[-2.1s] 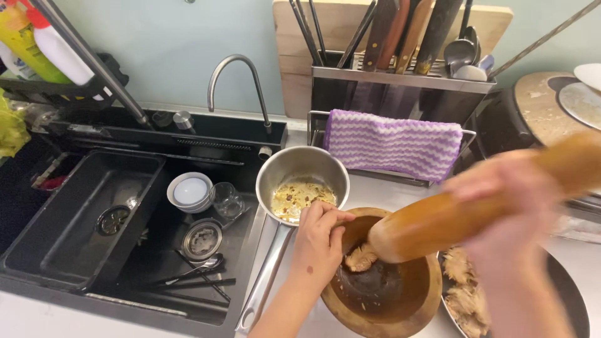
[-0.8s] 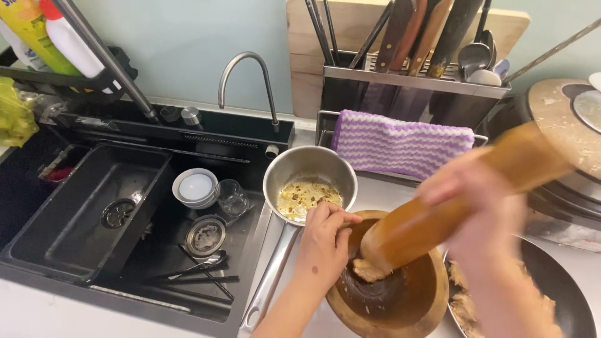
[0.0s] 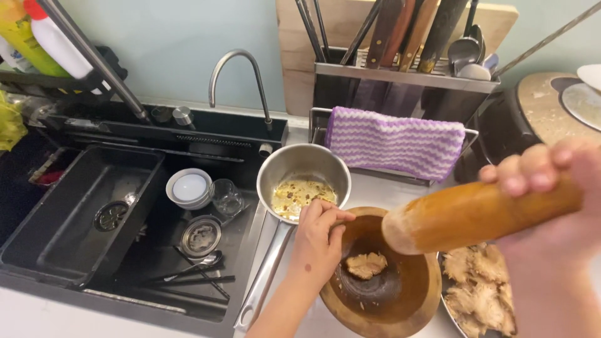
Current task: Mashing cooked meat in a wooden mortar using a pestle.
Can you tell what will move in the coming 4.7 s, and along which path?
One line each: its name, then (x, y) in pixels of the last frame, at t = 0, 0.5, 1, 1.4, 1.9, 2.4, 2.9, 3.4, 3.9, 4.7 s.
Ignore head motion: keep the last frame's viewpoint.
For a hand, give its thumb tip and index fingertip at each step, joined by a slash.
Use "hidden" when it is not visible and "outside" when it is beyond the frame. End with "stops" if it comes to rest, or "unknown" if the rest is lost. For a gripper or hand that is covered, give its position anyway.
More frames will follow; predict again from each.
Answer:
wooden pestle: (493, 208) (487, 219) (430, 233) (428, 234) (421, 230) (463, 226) (545, 241) (536, 220) (454, 214) (479, 206)
piece of cooked meat: (366, 265) (366, 265) (366, 265) (366, 265) (366, 265) (366, 265) (400, 284) (364, 282) stops
left hand: (341, 229)/(349, 220) (342, 229)/(350, 220) (340, 228)/(349, 221) (340, 229)/(349, 221) (340, 229)/(349, 221) (351, 244)/(357, 240) (377, 277)/(365, 268) (352, 230)/(359, 221) (337, 229)/(347, 221) (337, 229)/(346, 223)
right hand: (579, 161)/(562, 189) (536, 183)/(520, 207) (425, 209)/(431, 208) (424, 209)/(433, 202) (425, 199)/(424, 201) (469, 199)/(467, 205) (590, 206)/(579, 232) outside/(588, 193) (450, 181)/(445, 189) (506, 169)/(493, 185)

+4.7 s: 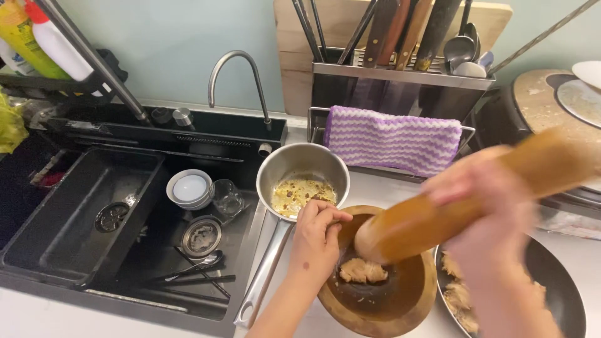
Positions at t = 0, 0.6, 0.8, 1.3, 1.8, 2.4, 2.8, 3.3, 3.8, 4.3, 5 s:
wooden pestle: (474, 199) (427, 221) (489, 202) (462, 220) (422, 236) (481, 206) (475, 217) (478, 209) (445, 225) (400, 231) (496, 218)
piece of cooked meat: (362, 271) (362, 271) (362, 271) (362, 271) (362, 271) (362, 271) (362, 271) (362, 271) (362, 271) (362, 271) (376, 280)
left hand: (336, 226)/(345, 219) (336, 223)/(344, 219) (338, 224)/(346, 220) (338, 225)/(346, 221) (336, 226)/(345, 222) (336, 223)/(343, 221) (336, 225)/(343, 221) (336, 225)/(343, 220) (337, 225)/(344, 220) (335, 225)/(342, 219) (358, 258)/(360, 254)
right hand: (499, 162)/(487, 178) (426, 192)/(427, 195) (539, 162)/(518, 178) (463, 193)/(457, 206) (422, 204)/(428, 209) (515, 170)/(499, 185) (479, 198)/(475, 203) (491, 189)/(481, 208) (479, 190)/(466, 203) (402, 195)/(401, 198) (526, 188)/(517, 207)

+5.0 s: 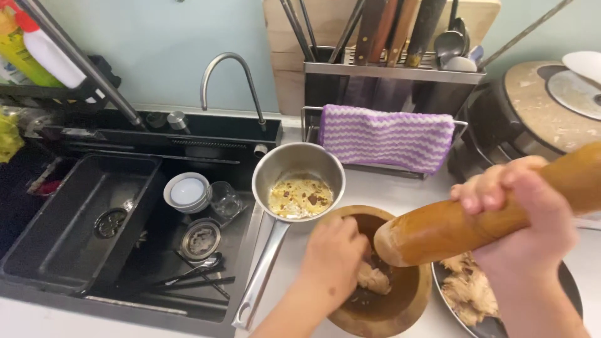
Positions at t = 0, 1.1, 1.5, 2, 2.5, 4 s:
wooden pestle: (490, 213) (417, 229) (404, 237) (452, 215) (473, 204) (407, 223)
piece of cooked meat: (372, 278) (343, 281) stops
left hand: (355, 256)/(357, 252) (333, 229)/(344, 221) stops
right hand: (518, 182)/(510, 202) (418, 199)/(416, 202) (401, 209)/(402, 213) (458, 185)/(453, 200) (504, 161)/(492, 177) (404, 184)/(406, 192)

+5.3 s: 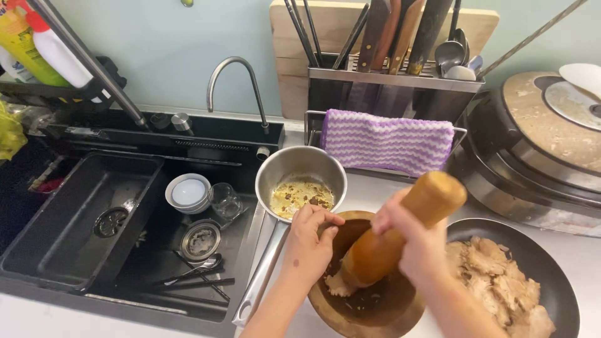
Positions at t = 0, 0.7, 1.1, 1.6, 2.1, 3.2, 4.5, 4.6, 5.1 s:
wooden pestle: (402, 231) (464, 200) (453, 207) (405, 239) (360, 246) (436, 217) (517, 237) (521, 235) (501, 213)
piece of cooked meat: (341, 283) (341, 283) (341, 283) (341, 283) (341, 283) (341, 283) (382, 283) (385, 281) (355, 280)
left hand: (335, 231)/(339, 225) (335, 232)/(338, 227) (336, 233)/(338, 228) (336, 231)/(337, 225) (337, 230)/(336, 221) (337, 231)/(336, 221) (363, 294)/(354, 272) (365, 287)/(357, 276) (344, 235)/(352, 226)
right hand: (382, 214)/(397, 203) (457, 169)/(461, 180) (440, 188)/(440, 187) (378, 227)/(392, 218) (347, 246)/(354, 229) (409, 215)/(416, 208) (527, 217)/(516, 228) (538, 214)/(525, 228) (567, 174)/(537, 197)

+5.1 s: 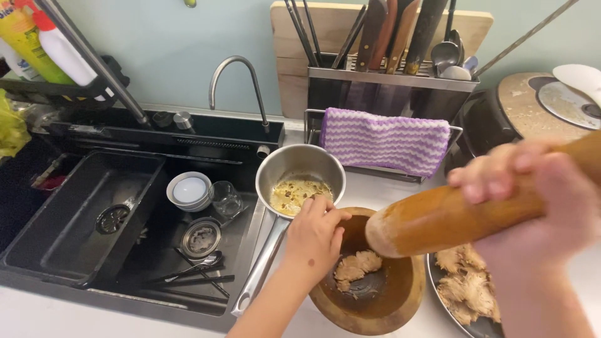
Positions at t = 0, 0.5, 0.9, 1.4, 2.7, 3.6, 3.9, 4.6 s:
wooden pestle: (490, 204) (451, 196) (471, 212) (427, 229) (392, 228) (394, 222) (371, 237) (450, 188)
left hand: (341, 229)/(349, 220) (330, 225)/(340, 215) (330, 225)/(339, 216) (331, 225)/(339, 217) (329, 226)/(337, 220) (327, 225)/(327, 204) stops
right hand: (551, 166)/(524, 189) (455, 167)/(452, 180) (508, 186)/(497, 203) (435, 200)/(434, 208) (383, 201)/(387, 201) (386, 193)/(389, 196) (377, 197)/(377, 199) (450, 153)/(449, 163)

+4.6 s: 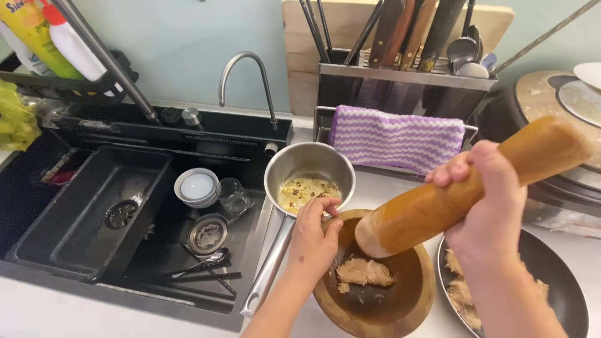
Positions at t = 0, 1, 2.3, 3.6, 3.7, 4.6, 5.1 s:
wooden pestle: (467, 192) (434, 241) (407, 236) (448, 220) (472, 211) (435, 244) (360, 267)
left hand: (339, 225)/(336, 204) (351, 257)/(361, 247) (336, 234)/(345, 220) (335, 235)/(342, 221) (336, 235)/(342, 221) (339, 233)/(344, 220) (340, 233)/(344, 222)
right hand: (467, 157)/(465, 166) (429, 215)/(431, 216) (405, 203)/(405, 210) (444, 192)/(445, 196) (478, 180)/(474, 192) (397, 253)/(403, 252) (328, 286)/(339, 274)

